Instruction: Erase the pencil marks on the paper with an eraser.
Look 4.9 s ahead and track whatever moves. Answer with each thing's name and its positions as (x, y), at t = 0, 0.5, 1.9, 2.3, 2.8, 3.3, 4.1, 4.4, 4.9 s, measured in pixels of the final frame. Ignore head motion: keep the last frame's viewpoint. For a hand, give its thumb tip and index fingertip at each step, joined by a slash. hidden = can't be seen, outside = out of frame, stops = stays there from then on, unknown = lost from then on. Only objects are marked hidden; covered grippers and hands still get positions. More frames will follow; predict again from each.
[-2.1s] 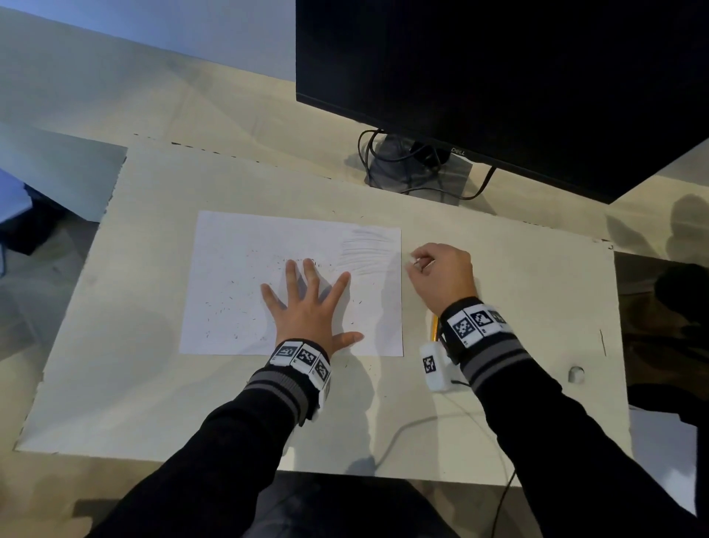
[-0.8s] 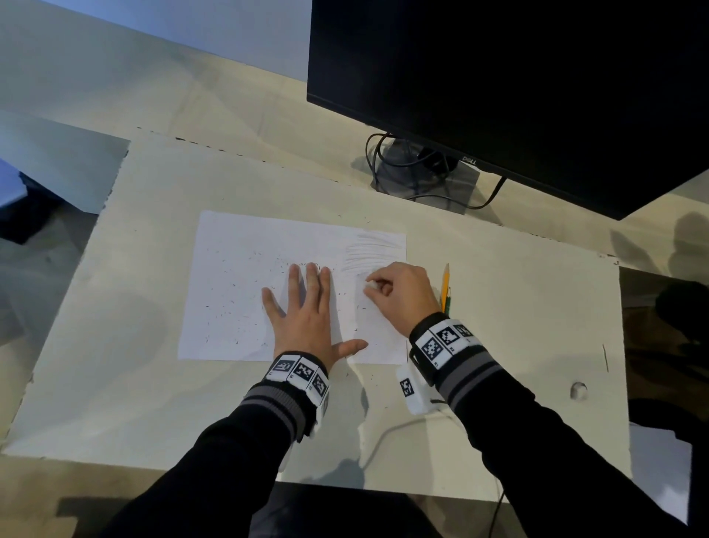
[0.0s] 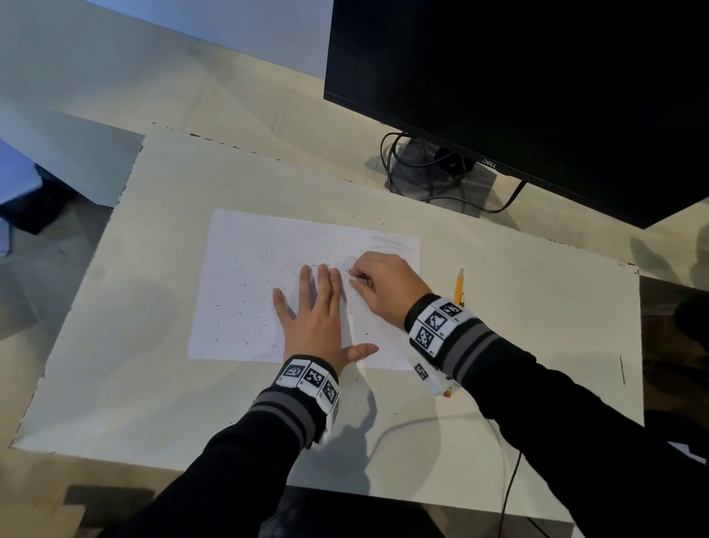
small white eraser: (353, 276) (360, 255) (365, 240) (358, 252) (371, 235) (374, 236) (365, 269) (368, 270) (380, 256)
left hand: (378, 341)/(328, 269) (378, 340)/(328, 268) (369, 317)/(333, 273) (369, 314)/(337, 264) (373, 318)/(339, 240) (374, 316)/(350, 238) stops
right hand: (354, 280)/(355, 281) (361, 256)/(361, 261) (367, 243)/(369, 247) (359, 253)/(363, 258) (370, 236)/(369, 238) (374, 236)/(372, 239) (367, 269)/(367, 271) (369, 271)/(370, 274) (381, 256)/(380, 256)

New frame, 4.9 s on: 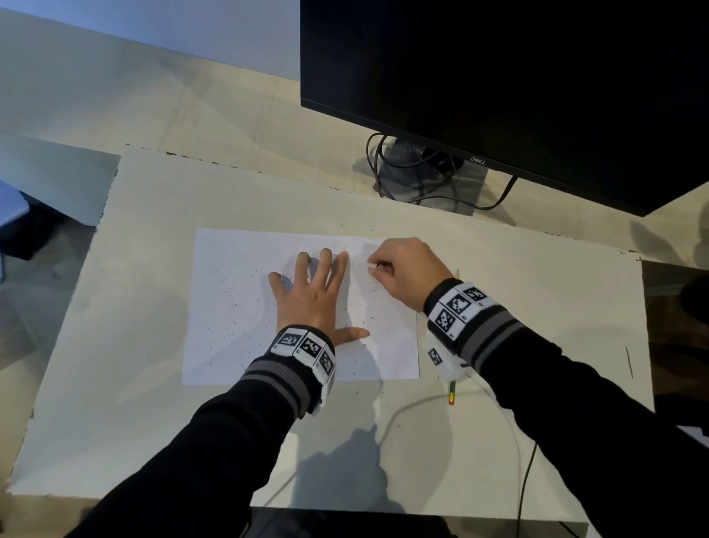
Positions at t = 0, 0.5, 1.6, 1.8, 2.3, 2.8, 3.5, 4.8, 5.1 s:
small white eraser: (372, 265) (358, 281) (363, 261) (365, 244) (381, 237) (367, 276) (375, 281) (383, 289) (379, 255)
right hand: (373, 265)/(372, 264) (359, 283)/(357, 283) (363, 263)/(363, 263) (365, 247)/(365, 248) (380, 238)/(380, 239) (369, 279)/(372, 285) (374, 282)/(376, 288) (384, 291)/(383, 295) (379, 258)/(380, 261)

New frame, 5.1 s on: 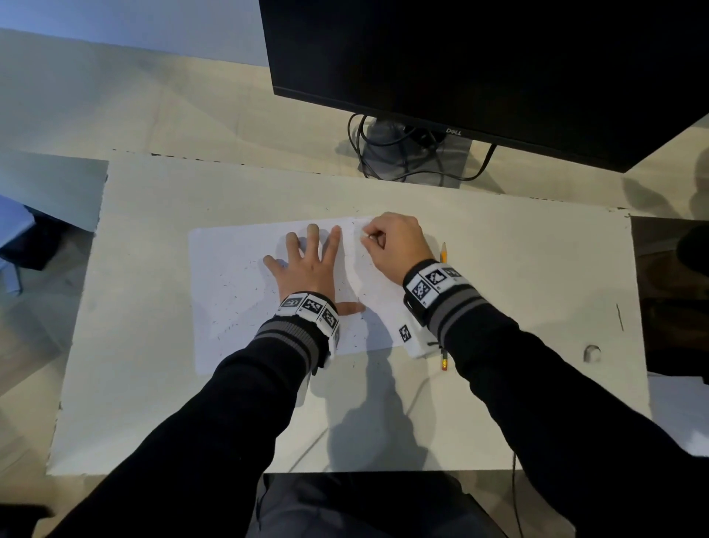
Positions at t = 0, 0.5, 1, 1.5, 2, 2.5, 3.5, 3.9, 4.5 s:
white sheet of paper: (302, 291) (302, 290) (299, 289) (291, 295) stops
small white eraser: (364, 234) (368, 254) (393, 266) (375, 277) (363, 252) (364, 269) (372, 272) (376, 270) (380, 270)
left hand: (368, 305)/(334, 225) (367, 304)/(333, 224) (363, 309)/(343, 232) (374, 300)/(339, 241) (375, 298)/(338, 240) (375, 297)/(337, 240) (374, 298)/(338, 239) (375, 297)/(340, 239) (373, 299)/(345, 238)
right hand: (365, 236)/(366, 240) (369, 256)/(372, 260) (394, 266)/(393, 265) (373, 279)/(372, 277) (364, 257)/(368, 261) (366, 272)/(369, 275) (372, 275)/(374, 275) (377, 274)/(378, 273) (380, 272)/(380, 272)

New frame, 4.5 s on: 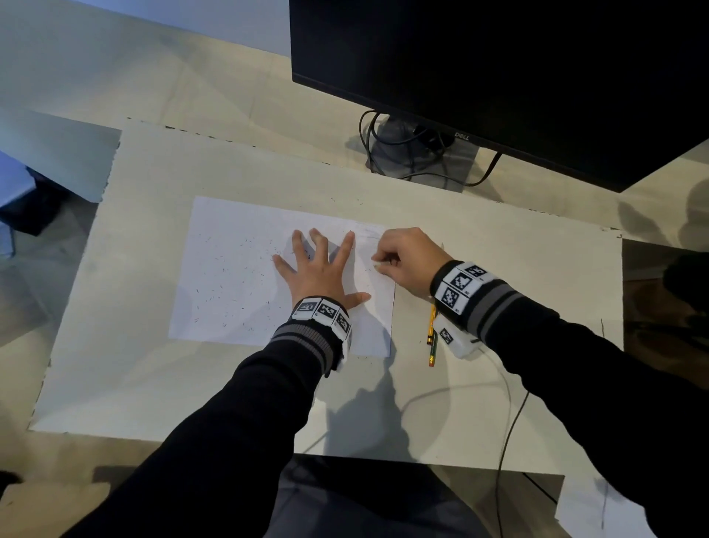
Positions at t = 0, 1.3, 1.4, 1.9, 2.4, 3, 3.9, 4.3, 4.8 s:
white sheet of paper: (288, 276) (288, 273) (281, 268) stops
small white eraser: (378, 263) (395, 285) (397, 260) (384, 280) (374, 269) (366, 247) (363, 237) (377, 231) (368, 256)
left hand: (369, 292)/(347, 229) (368, 312)/(354, 233) (356, 315)/(353, 234) (365, 299)/(337, 228) stops
right hand: (377, 265)/(378, 265) (395, 287)/(394, 285) (397, 265)/(396, 263) (382, 285)/(383, 282) (371, 270)/(373, 267) (363, 247)/(366, 246) (363, 236)/(365, 234) (377, 230)/(378, 229) (367, 257)/(368, 258)

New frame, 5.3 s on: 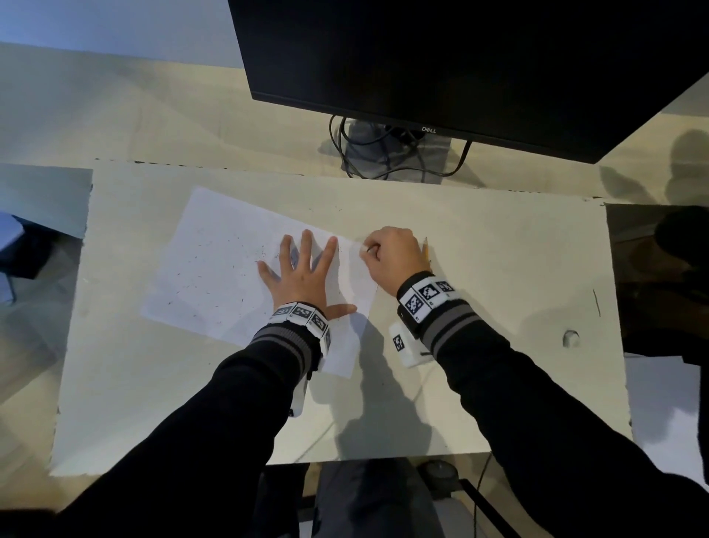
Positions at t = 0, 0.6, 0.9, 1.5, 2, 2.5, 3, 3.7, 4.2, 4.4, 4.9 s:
small white eraser: (364, 249) (358, 263) (354, 253) (336, 251) (347, 234) (366, 254) (366, 277) (373, 276) (380, 279) (367, 257) (383, 267)
right hand: (365, 249)/(364, 247) (358, 264)/(357, 264) (355, 252)/(354, 252) (338, 250)/(337, 253) (349, 234)/(347, 236) (365, 257)/(365, 255) (368, 278)/(365, 274) (376, 279)/(371, 275) (380, 278)/(375, 276) (371, 259)/(365, 255) (384, 268)/(380, 264)

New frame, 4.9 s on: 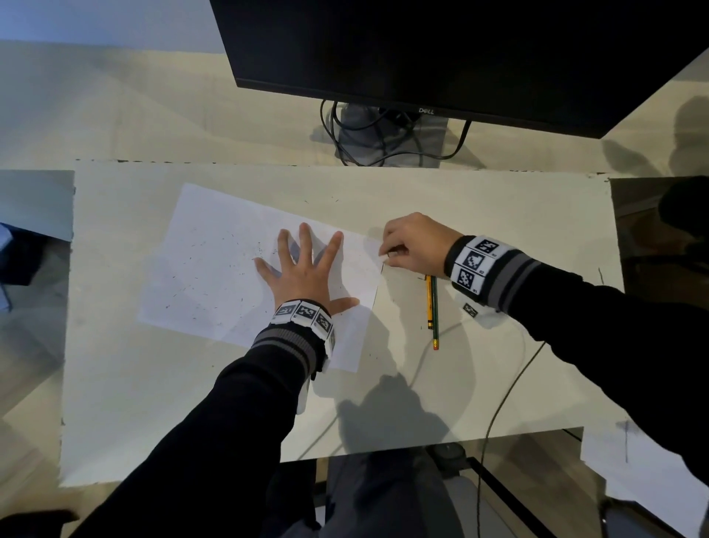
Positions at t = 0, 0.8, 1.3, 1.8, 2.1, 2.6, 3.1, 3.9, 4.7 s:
small white eraser: (384, 257) (373, 247) (380, 231) (356, 239) (364, 245) (388, 256) (370, 275) (395, 229) (386, 244)
right hand: (385, 259)/(381, 255) (371, 250)/(374, 256) (378, 235)/(378, 240) (357, 243)/(357, 245) (365, 246)/(365, 251) (389, 256)/(390, 266) (371, 275)/(371, 281) (393, 228)/(393, 230) (387, 247)/(386, 248)

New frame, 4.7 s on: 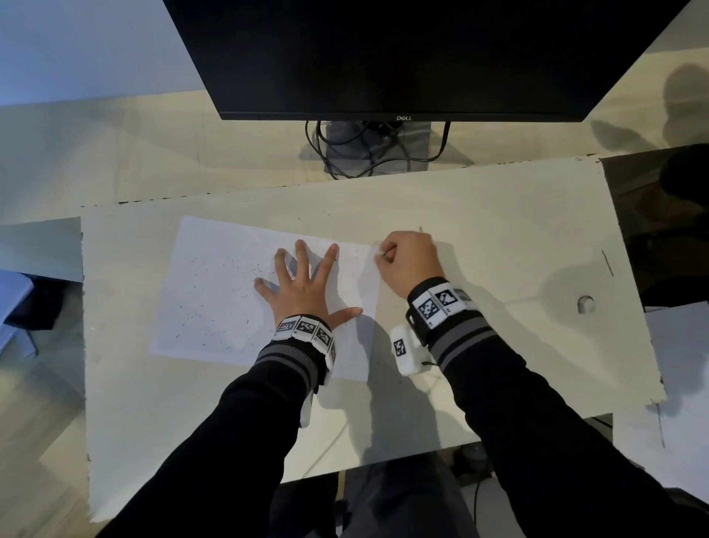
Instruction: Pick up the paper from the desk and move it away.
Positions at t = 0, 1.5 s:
white sheet of paper: (271, 298) (249, 305)
small white eraser: (380, 252) (464, 283)
left hand: (364, 308)/(332, 243) (175, 319)/(132, 304)
right hand: (382, 254)/(381, 255) (326, 305)/(348, 276)

